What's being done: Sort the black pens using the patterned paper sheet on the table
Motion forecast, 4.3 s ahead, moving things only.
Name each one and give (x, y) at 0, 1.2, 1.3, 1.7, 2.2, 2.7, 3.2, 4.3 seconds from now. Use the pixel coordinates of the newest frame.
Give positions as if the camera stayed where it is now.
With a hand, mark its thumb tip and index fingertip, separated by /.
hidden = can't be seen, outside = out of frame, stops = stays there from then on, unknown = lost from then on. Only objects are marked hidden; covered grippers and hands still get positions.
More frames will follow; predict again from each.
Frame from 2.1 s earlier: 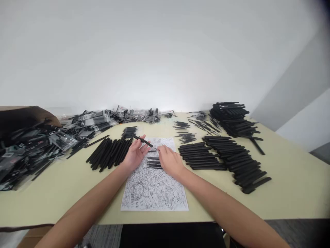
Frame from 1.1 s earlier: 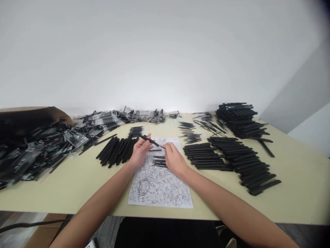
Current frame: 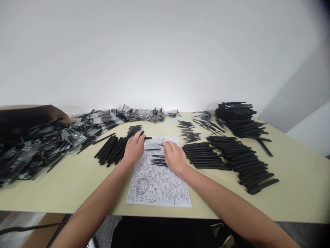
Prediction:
black capped pen: (146, 138) (153, 141) (153, 141) (153, 142) (154, 143) (156, 145) stops
left hand: (147, 141)/(147, 138) (148, 143)/(152, 140) (148, 143)/(151, 140) (146, 144)/(150, 140) (147, 145)/(150, 141) (150, 146)/(152, 144) (150, 146)/(154, 143) (152, 148)/(156, 145)

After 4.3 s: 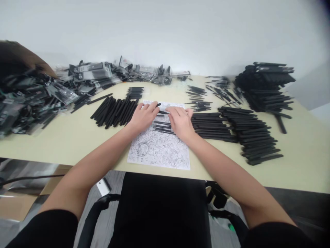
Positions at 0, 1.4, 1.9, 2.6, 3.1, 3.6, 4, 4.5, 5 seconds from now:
black capped pen: (161, 112) (164, 113) (161, 111) (145, 101) (135, 95) (136, 95) (139, 97) (150, 104) (151, 105)
black pen barrel: hidden hidden (172, 113) (176, 99) (172, 101) (172, 101) (170, 102) (165, 106) (164, 106)
left hand: (153, 113)/(158, 110) (159, 118)/(160, 119) (157, 118)/(159, 118) (141, 104)/(141, 100) (130, 98)/(130, 93) (130, 100)/(132, 94) (132, 101)/(134, 93) (141, 106)/(142, 104) (143, 106)/(143, 105)
right hand: (171, 115)/(165, 110) (167, 114)/(165, 109) (169, 113)/(167, 111) (186, 105)/(185, 103) (182, 107)/(181, 105) (182, 107)/(180, 105) (180, 107)/(179, 105) (177, 109)/(174, 108) (175, 110)/(172, 108)

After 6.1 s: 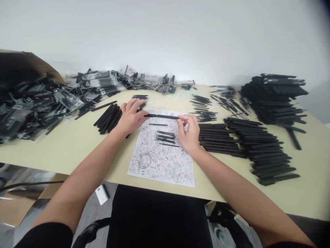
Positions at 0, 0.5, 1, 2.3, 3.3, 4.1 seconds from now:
right hand: (181, 121)/(178, 119) (180, 119)/(177, 118) (179, 119)/(177, 117) (178, 120)/(178, 122) (176, 122)/(176, 130) (172, 125)/(175, 122)

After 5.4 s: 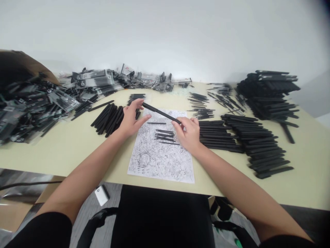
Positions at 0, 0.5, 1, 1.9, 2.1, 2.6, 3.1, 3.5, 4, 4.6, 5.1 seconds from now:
black capped pen: (160, 113) (153, 114) (111, 97) (127, 114) hidden hidden hidden hidden hidden hidden hidden
black pen barrel: (171, 118) (162, 120) hidden hidden hidden hidden hidden hidden hidden hidden hidden
black capped pen: hidden hidden hidden hidden hidden hidden hidden hidden hidden (207, 107) (175, 101)
left hand: (151, 117)/(145, 101) (141, 103)/(140, 101) (118, 94)/(115, 94) (129, 106)/(134, 107) (133, 108)/(138, 109) (140, 118)/(145, 117) (137, 118)/(144, 115) (138, 119)/(147, 117) (145, 120)/(148, 121) (149, 125)/(150, 126) (150, 127)/(151, 125)
right hand: (172, 122)/(173, 124) (167, 126)/(171, 129) (169, 124)/(172, 128) (176, 123)/(174, 124) (177, 123)/(175, 122) (200, 118)/(199, 118) (201, 122)/(201, 121) (202, 125)/(201, 125) (204, 127)/(201, 126) (207, 109)/(209, 106) (192, 118)/(185, 108)

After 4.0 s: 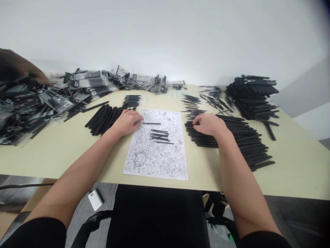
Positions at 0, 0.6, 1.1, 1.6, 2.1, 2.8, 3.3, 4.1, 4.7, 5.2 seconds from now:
black capped pen: hidden (199, 108) (169, 102) (153, 115) (151, 117) (152, 119) (151, 119) (154, 119) stops
left hand: (140, 121)/(143, 122) (144, 126)/(145, 127) (146, 127)/(146, 125) (145, 120)/(143, 113) (143, 119)/(144, 117) (146, 121)/(145, 119) (145, 121)/(145, 118) (144, 118)/(146, 117) (142, 117)/(145, 119) (141, 116)/(143, 117)
right hand: (196, 127)/(194, 126) (198, 110)/(200, 107) (185, 118)/(179, 109) (173, 124)/(166, 119) (171, 126)/(163, 121) (170, 126)/(163, 122) (170, 127)/(162, 122) (170, 127)/(163, 124) (174, 123)/(163, 123) (167, 125)/(166, 123)

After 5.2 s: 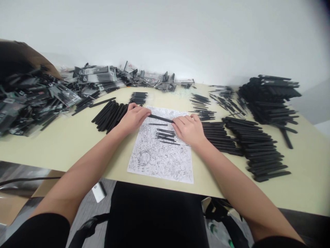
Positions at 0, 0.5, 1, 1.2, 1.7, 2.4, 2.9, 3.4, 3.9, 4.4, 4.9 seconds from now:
black capped pen: (161, 118) (162, 119) (162, 119) (161, 119) (161, 119) (163, 121) (163, 120) (164, 120) (166, 118) (164, 116) (152, 108)
left hand: (148, 114)/(150, 115) (147, 113)/(149, 115) (147, 113)/(150, 115) (148, 114)/(150, 115) (150, 114)/(151, 116) (151, 115)/(153, 117) (150, 115)/(152, 116) (151, 115)/(152, 117) (150, 115)/(152, 116) (151, 115)/(149, 113) (146, 109)/(145, 106)
right hand: (173, 124)/(173, 122) (172, 124)/(173, 117) (170, 125)/(172, 117) (173, 123)/(174, 123) (173, 123)/(174, 123) (172, 125)/(172, 122) (173, 125)/(172, 121) (173, 124)/(174, 122) (178, 121)/(181, 120) stops

